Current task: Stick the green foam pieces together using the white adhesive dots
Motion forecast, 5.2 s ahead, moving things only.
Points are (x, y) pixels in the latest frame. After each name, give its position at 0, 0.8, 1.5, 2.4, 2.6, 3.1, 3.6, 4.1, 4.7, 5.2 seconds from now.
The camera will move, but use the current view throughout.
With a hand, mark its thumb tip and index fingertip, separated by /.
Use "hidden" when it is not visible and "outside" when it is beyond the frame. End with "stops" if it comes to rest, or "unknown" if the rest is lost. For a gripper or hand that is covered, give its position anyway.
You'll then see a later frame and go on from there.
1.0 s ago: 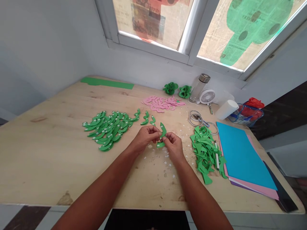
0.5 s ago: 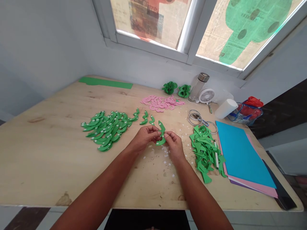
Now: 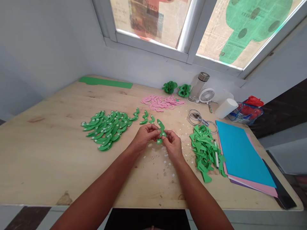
curved green foam piece stack: (162, 132) (167, 128) (169, 127) (171, 127) (171, 127) (172, 127) (171, 127) (171, 126) (170, 127) (164, 129)
left hand: (162, 132)/(158, 133) (167, 137)/(164, 136) (167, 140)/(165, 137) (168, 140)/(168, 135) (168, 140)/(168, 136) (167, 143)/(169, 134) (167, 141)/(168, 136) (167, 139)/(167, 135) (165, 138)/(167, 132) (163, 131)/(164, 129)
right hand: (161, 136)/(161, 133) (168, 133)/(169, 131) (169, 134)/(171, 131) (171, 133)/(172, 130) (172, 133)/(173, 131) (172, 133)/(173, 131) (171, 133)/(172, 131) (170, 133)/(172, 130) (170, 133)/(172, 131) (164, 136)/(165, 133)

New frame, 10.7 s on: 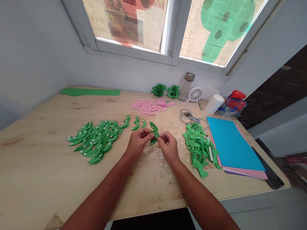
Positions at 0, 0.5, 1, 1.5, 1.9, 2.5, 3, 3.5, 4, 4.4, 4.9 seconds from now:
right hand: (158, 139)/(159, 140) (160, 139)/(158, 138) (159, 138)/(158, 138) (159, 138)/(158, 139) (159, 139)/(157, 139) (159, 139)/(157, 136) (159, 139)/(157, 137) (158, 139)/(156, 139) (168, 135)/(167, 132) (158, 139)/(158, 133) (159, 140)/(158, 138)

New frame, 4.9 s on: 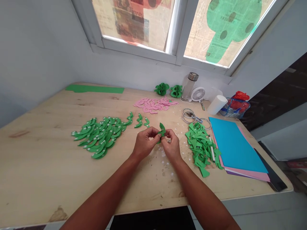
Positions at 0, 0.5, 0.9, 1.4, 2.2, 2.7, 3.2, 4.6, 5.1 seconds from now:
curved green foam piece stack: (162, 132) (161, 132) (157, 131) (154, 134) (159, 141) (158, 141) (159, 140) stops
left hand: (161, 136)/(160, 137) (161, 135)/(158, 136) (159, 132)/(154, 133) (156, 129)/(154, 128) (162, 135)/(162, 134) (161, 134)/(160, 136) (161, 136)/(162, 136) stops

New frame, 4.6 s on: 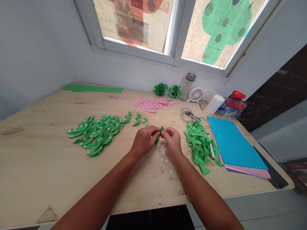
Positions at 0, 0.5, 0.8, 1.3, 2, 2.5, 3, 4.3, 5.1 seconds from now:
curved green foam piece stack: (160, 134) (158, 136) (159, 135) (159, 135) (158, 133) (160, 130) (161, 130) (155, 136) (156, 140)
left hand: (159, 133)/(162, 135) (158, 133)/(161, 134) (158, 133)/(161, 135) (158, 133)/(161, 135) (156, 132)/(160, 134) (156, 131)/(159, 133) (158, 133)/(160, 134) (159, 130)/(158, 132) (154, 125)/(154, 129)
right hand: (161, 133)/(162, 133) (161, 132)/(162, 133) (161, 133)/(162, 134) (161, 132)/(162, 134) (161, 132)/(160, 133) (160, 132)/(159, 133) (162, 133)/(161, 135) (158, 132)/(157, 136) (156, 135)/(157, 138)

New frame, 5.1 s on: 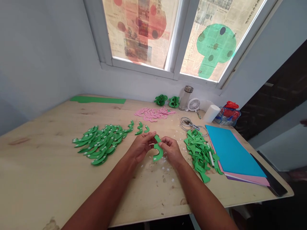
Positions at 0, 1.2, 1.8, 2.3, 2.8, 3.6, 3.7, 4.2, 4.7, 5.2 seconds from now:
curved green foam piece stack: (158, 148) (168, 130) (169, 130) (169, 130) (169, 129) (172, 129) (171, 129) (169, 129) stops
left hand: (157, 133)/(157, 138) (162, 137)/(161, 137) (162, 139)/(163, 138) (161, 138)/(163, 137) (162, 138)/(163, 138) (164, 146)/(165, 151) (165, 149)/(164, 156) (162, 142)/(164, 135) (163, 141)/(164, 137) (163, 142)/(163, 138)
right hand: (159, 143)/(160, 146) (164, 139)/(165, 139) (164, 138)/(165, 139) (163, 139)/(165, 139) (163, 138)/(165, 138) (166, 137)/(168, 136) (166, 137)/(168, 137) (165, 138)/(166, 138) (164, 139)/(165, 139) (163, 139)/(164, 139)

